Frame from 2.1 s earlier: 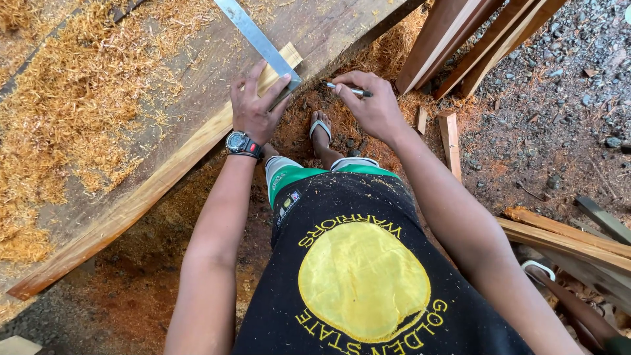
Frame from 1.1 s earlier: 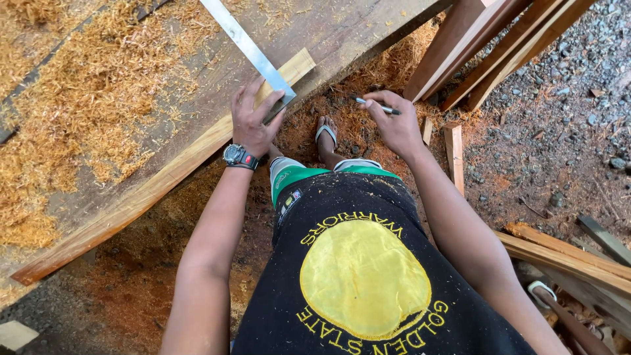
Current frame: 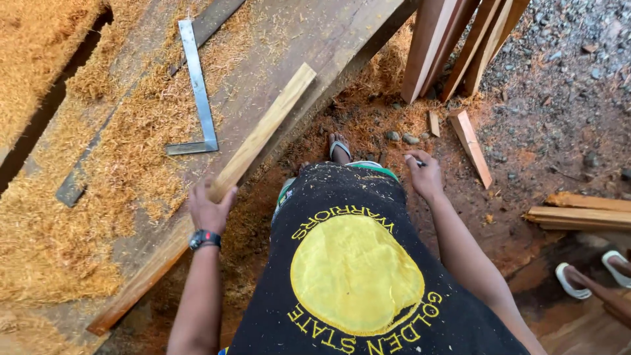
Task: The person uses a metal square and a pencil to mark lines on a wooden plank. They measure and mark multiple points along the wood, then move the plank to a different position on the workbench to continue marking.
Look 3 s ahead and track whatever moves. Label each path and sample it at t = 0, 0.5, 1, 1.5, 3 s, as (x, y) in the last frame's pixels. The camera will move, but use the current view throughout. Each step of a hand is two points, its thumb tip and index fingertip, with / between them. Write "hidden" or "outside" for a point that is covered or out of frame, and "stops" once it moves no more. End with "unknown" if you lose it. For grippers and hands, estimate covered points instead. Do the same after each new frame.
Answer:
white pen with black tip: (417, 162) (415, 209) (416, 206) (298, 163) (392, 162)
long pale and reddish wooden plank: (209, 197) (203, 198) (238, 171) (203, 113) (231, 123)
left hand: (234, 189)/(208, 175) (216, 208)/(199, 199) (228, 202)/(213, 191) (232, 175)/(192, 141) (191, 153)/(210, 158)
right hand: (406, 155)/(404, 152) (409, 203)/(405, 198) (407, 197)/(402, 195) (277, 189)/(274, 159) (386, 156)/(380, 160)

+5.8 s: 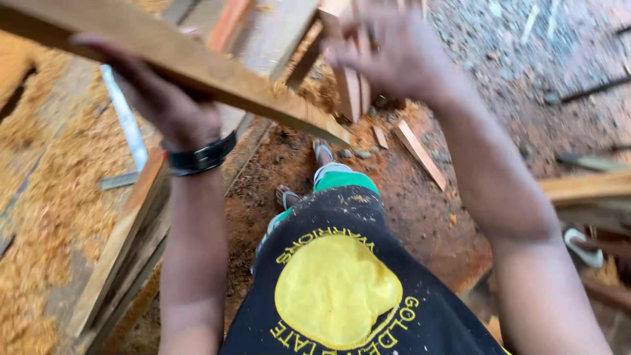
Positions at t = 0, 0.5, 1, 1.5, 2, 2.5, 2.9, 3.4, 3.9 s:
white pen with black tip: hidden (330, 144) (266, 101) hidden hidden hidden (343, 20) (298, 67) (259, 108)
long orange-brown wooden plank: (148, 49) (191, 227) (218, 177) (217, 181) (222, 190) (219, 202) (217, 194) (229, 174) (229, 183)
left hand: (120, 46)/(101, 31) (64, 305)/(80, 283) (155, 258)/(172, 256) (143, 240)/(165, 236) (153, 242)/(167, 243) (147, 245)/(163, 255) (146, 239)/(162, 251) (151, 244)/(172, 259) (168, 247)/(178, 251)

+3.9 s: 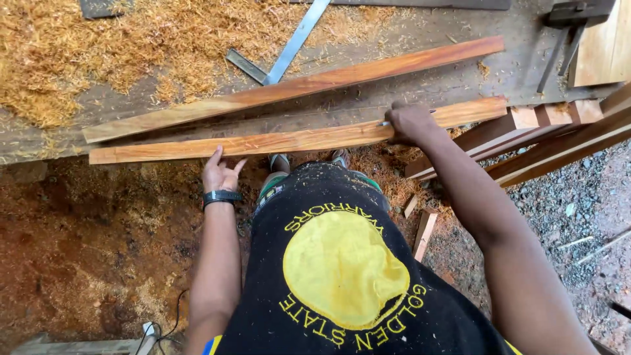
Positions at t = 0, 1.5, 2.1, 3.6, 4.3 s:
white pen with black tip: (388, 123) (363, 99) (360, 95) (388, 111) (409, 98)
long pale and reddish wooden plank: (294, 89) (296, 95) (294, 97) (298, 111) (302, 110)
long orange-brown wooden plank: (301, 140) (293, 123) (299, 123) (299, 123) hidden
left hand: (220, 145)/(217, 149) (227, 127)/(228, 141) (237, 118)/(232, 85) (243, 127)/(229, 102) (242, 124)/(244, 104)
right hand: (387, 143)/(387, 121) (360, 115)/(364, 85) (360, 117)/(364, 92) (383, 110)/(376, 84) (388, 120)/(396, 94)

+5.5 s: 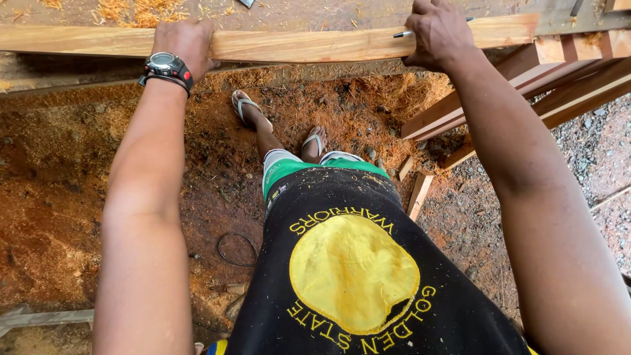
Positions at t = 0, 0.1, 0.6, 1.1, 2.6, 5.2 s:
white pen with black tip: (430, 28) (431, 27) (430, 28) (437, 25) (440, 8) hidden
long pale and reddish wooden plank: (281, 46) (284, 45) (285, 46) (282, 47) (289, 50) (294, 49)
left hand: (216, 64)/(204, 39) (216, 63)/(204, 40) (217, 64)/(206, 38) (204, 68)/(193, 38) (186, 83)/(173, 50) (172, 87)/(151, 60)
right hand: (400, 66)/(408, 27) (400, 66)/(409, 28) (401, 64)/(416, 37) (415, 56)/(422, 26) (422, 30)/(422, 12) unknown

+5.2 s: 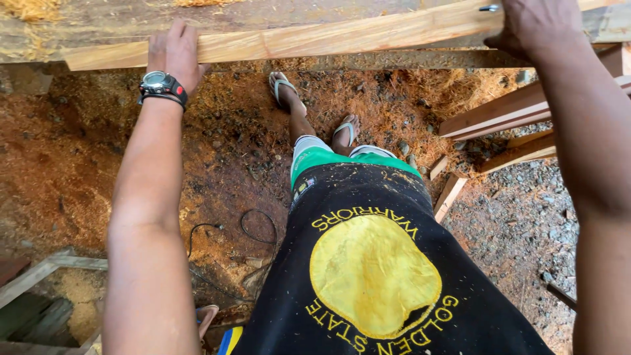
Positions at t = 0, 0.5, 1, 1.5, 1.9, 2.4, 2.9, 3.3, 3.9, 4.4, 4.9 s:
L-shaped metal try square: outside outside outside outside outside outside (159, 13) (238, 92) (251, 84) stops
white pen with black tip: hidden (487, 166) (387, 195) (358, 214) (360, 227) (346, 224) (376, 200) (328, 182) (283, 141) (284, 114) (281, 107)
long pale and reddish wooden plank: (340, 37) (349, 45) (340, 50) (274, 38) stops
left hand: (211, 66)/(194, 37) (133, 70)/(132, 52) (117, 80)/(105, 54) outside outside outside outside (229, 75)/(230, 66) (239, 72)/(241, 66) stops

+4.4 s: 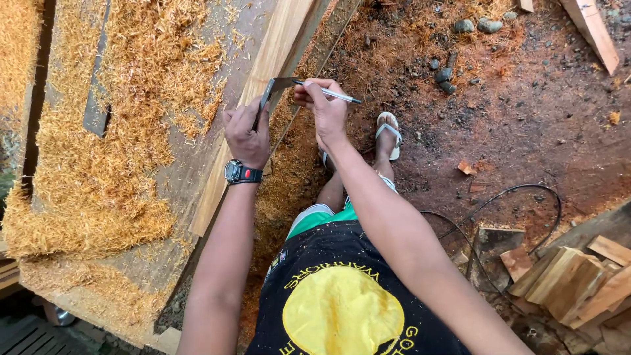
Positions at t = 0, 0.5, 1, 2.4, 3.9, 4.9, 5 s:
L-shaped metal try square: (275, 85) (275, 83) (273, 81) (261, 86) (301, 32) (304, 23) (304, 21)
white pen with black tip: (329, 93) (322, 91) (320, 91) (328, 90) (341, 63) stops
left hand: (266, 104)/(265, 97) (266, 104)/(263, 97) (265, 104)/(263, 97) (270, 105)/(265, 96) (284, 73)/(276, 63) stops
right hand: (303, 82)/(306, 80) (297, 80)/(301, 79) (294, 79)/(297, 79) (305, 79)/(310, 78) (320, 49)/(322, 49) (313, 45)/(315, 46) (313, 45)/(315, 46)

